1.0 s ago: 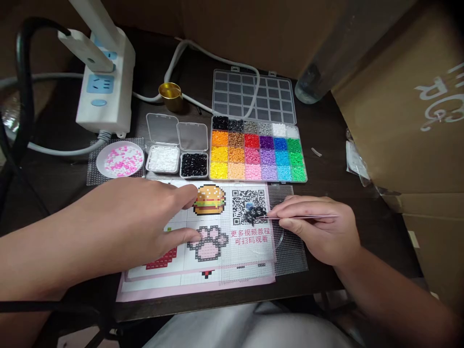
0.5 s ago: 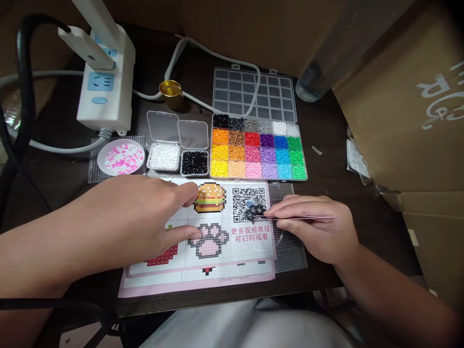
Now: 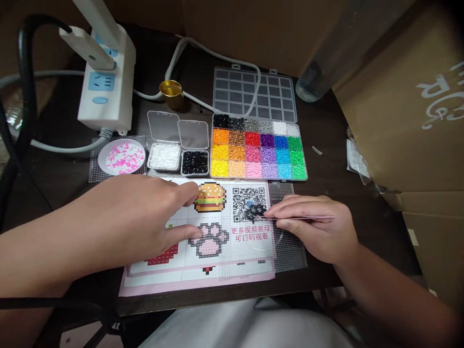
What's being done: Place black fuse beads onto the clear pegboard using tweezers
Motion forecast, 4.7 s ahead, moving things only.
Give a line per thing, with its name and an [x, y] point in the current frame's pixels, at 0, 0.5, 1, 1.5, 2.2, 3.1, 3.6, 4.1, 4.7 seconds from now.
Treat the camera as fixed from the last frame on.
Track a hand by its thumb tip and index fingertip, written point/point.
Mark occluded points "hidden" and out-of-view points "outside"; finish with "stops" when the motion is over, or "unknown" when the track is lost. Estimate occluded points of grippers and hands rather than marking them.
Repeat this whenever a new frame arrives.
pink tweezers: [297, 217] [297, 218] [314, 190] [306, 220] [302, 215] [306, 218] [299, 219] [295, 232] [288, 250]
right hand: [271, 219]/[266, 221] [271, 219]/[267, 222] [294, 189]/[290, 192] [279, 219]/[274, 221] [279, 213]/[276, 220] [278, 217]/[274, 224] [270, 218]/[266, 223] unknown

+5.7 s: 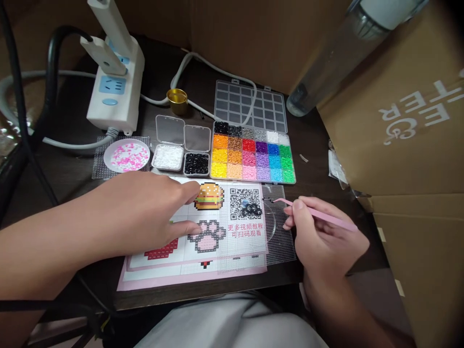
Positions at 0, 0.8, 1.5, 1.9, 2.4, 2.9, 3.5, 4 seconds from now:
pink tweezers: [318, 214] [314, 204] [285, 231] [285, 231] [283, 231] [282, 232] [302, 232] [307, 203]
right hand: [292, 204]/[292, 203] [294, 195]/[295, 197] [266, 223]/[260, 224] [266, 222]/[260, 225] [264, 220]/[259, 227] [264, 222]/[258, 227] [279, 216]/[276, 216] [290, 194]/[289, 201]

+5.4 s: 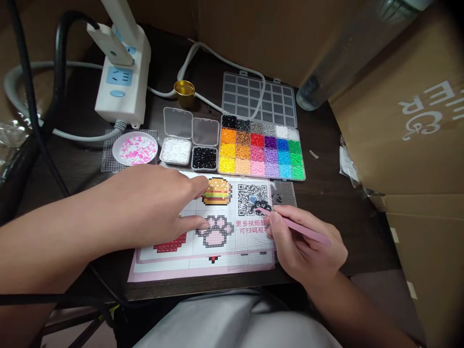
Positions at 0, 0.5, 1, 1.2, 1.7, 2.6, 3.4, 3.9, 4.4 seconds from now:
pink tweezers: [294, 225] [293, 225] [291, 225] [294, 226] [320, 198] [316, 196] [293, 224] [292, 224] [318, 211]
right hand: [272, 214]/[268, 214] [273, 213]/[267, 215] [272, 211]/[266, 214] [275, 214]/[271, 214] [301, 187]/[300, 191] [301, 184]/[299, 191] [272, 210]/[266, 216] [271, 212]/[264, 215] [285, 215]/[286, 207]

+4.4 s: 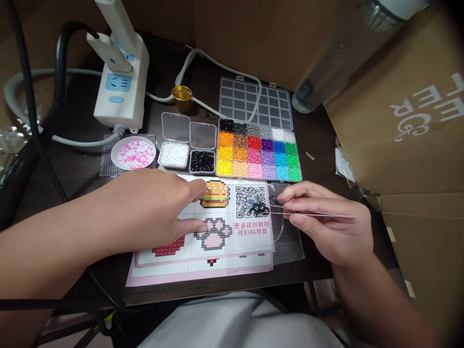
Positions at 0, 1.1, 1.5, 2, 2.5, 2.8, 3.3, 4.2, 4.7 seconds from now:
pink tweezers: [313, 213] [292, 213] [295, 208] [308, 186] [305, 185] [305, 182] [305, 203] [287, 209] [288, 209]
right hand: [282, 217]/[282, 209] [266, 214]/[261, 212] [273, 208]/[274, 208] [293, 182]/[288, 188] [291, 180]/[290, 189] [291, 177]/[290, 188] [284, 199]/[280, 205] [266, 209]/[262, 210] [267, 207]/[261, 209]

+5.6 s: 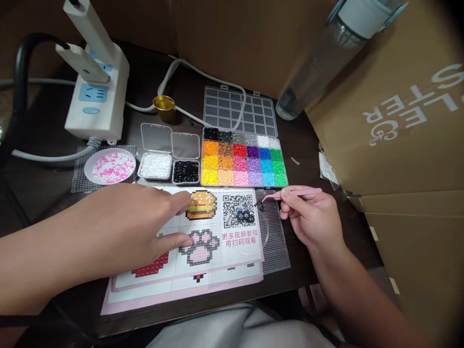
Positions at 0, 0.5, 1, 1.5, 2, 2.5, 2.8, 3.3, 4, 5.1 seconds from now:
pink tweezers: [293, 193] [296, 191] [276, 215] [293, 201] [314, 195] [334, 188] [332, 187] [329, 187] [326, 188] [316, 188]
right hand: [277, 192]/[280, 197] [283, 188]/[285, 192] [255, 215]/[252, 217] [272, 200]/[272, 202] unknown

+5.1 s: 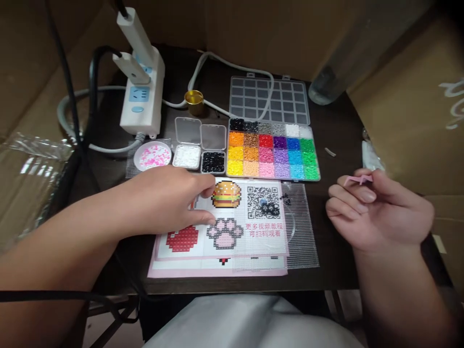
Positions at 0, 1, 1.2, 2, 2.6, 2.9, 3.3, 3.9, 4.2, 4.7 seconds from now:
pink tweezers: [358, 179] [366, 179] [369, 179] [365, 182] [355, 196] [318, 208] [306, 203] [304, 206] [304, 204] [332, 183]
right hand: [372, 177]/[368, 181] [376, 171]/[373, 177] [377, 169]/[378, 178] [372, 178]/[371, 184] [335, 192]/[341, 185] [289, 207]/[287, 205] [286, 203]/[280, 204] [282, 204]/[277, 206] [285, 202]/[280, 205] [311, 178]/[310, 188]

